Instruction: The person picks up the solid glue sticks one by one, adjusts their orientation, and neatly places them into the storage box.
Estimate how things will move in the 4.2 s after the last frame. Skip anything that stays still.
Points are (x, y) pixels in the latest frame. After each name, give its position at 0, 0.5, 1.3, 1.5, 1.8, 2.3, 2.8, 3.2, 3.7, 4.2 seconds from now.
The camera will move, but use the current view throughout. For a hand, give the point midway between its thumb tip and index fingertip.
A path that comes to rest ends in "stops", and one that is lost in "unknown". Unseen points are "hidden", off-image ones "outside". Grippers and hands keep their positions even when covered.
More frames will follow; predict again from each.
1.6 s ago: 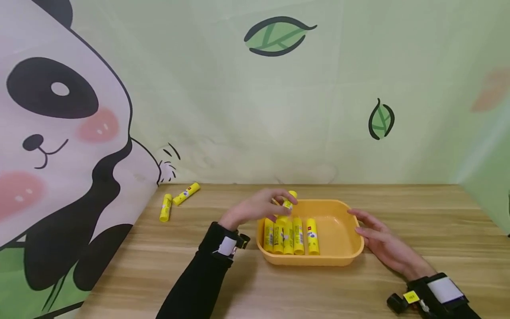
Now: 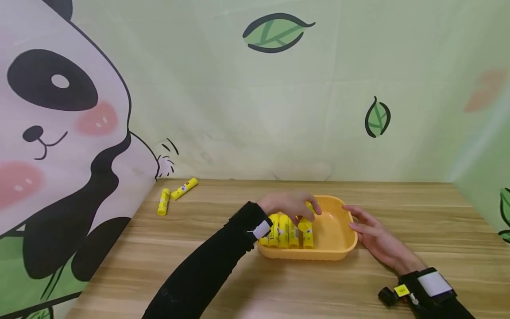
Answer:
yellow glue stick: (307, 216) (316, 219) (322, 225) (321, 229) (320, 233) (315, 234) (314, 234) (315, 234) (315, 234) (315, 230)
left hand: (309, 214) (318, 216) (322, 221) (322, 224) (322, 227) (315, 227) (314, 227) (314, 227) (314, 225) (313, 209)

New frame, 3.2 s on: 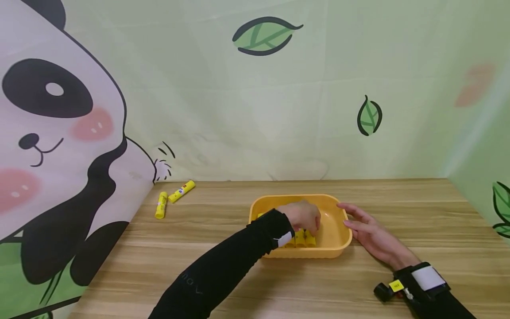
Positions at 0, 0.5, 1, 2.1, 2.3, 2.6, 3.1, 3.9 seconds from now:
left hand: (309, 226) (309, 224) (308, 208) (270, 185) (264, 183) (254, 181) (241, 181) unknown

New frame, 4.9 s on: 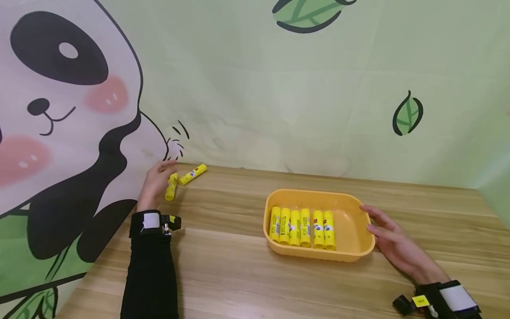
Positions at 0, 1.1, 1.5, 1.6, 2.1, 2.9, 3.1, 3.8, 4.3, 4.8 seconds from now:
yellow glue stick: (171, 187) (172, 187) (172, 187) (172, 187) (173, 187) (183, 176) (193, 175) (220, 180) (237, 183) (249, 187)
left hand: (179, 164) (180, 174) (179, 177) (179, 178) (180, 180) (187, 168) (199, 167) (225, 172) (241, 175) (253, 179)

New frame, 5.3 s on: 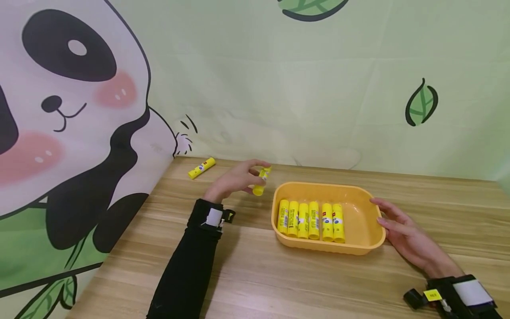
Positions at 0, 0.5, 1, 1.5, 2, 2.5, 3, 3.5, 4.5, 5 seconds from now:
yellow glue stick: (261, 181) (270, 183) (280, 190) (289, 197) (292, 199) (295, 201) (292, 201) (296, 199) (314, 201) (329, 204)
left hand: (265, 174) (273, 176) (284, 183) (292, 189) (295, 193) (296, 195) (296, 194) (301, 195) (319, 200) (333, 203)

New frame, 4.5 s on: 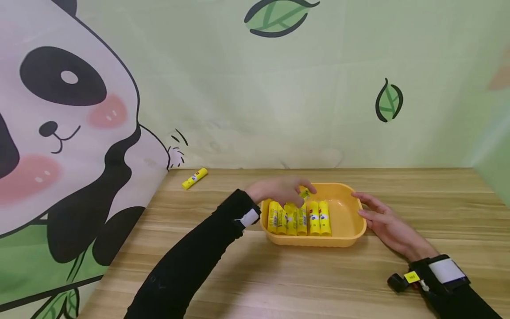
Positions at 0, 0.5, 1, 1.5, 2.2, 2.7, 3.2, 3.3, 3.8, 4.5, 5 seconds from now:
yellow glue stick: (297, 199) (312, 201) (328, 200) (338, 205) (340, 215) (333, 222) (333, 222) (333, 222) (333, 222) stops
left hand: (302, 198) (315, 200) (331, 199) (339, 201) (342, 211) (331, 213) (332, 212) (332, 212) (331, 213) (335, 211) (329, 196)

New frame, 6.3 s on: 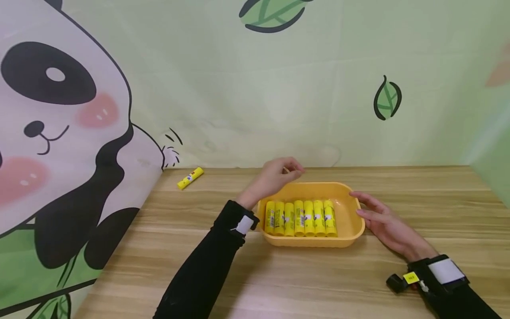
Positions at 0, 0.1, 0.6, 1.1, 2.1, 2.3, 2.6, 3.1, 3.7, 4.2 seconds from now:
left hand: (296, 172) (294, 172) (280, 167) (263, 164) (209, 151) (201, 152) (196, 154) (196, 165) stops

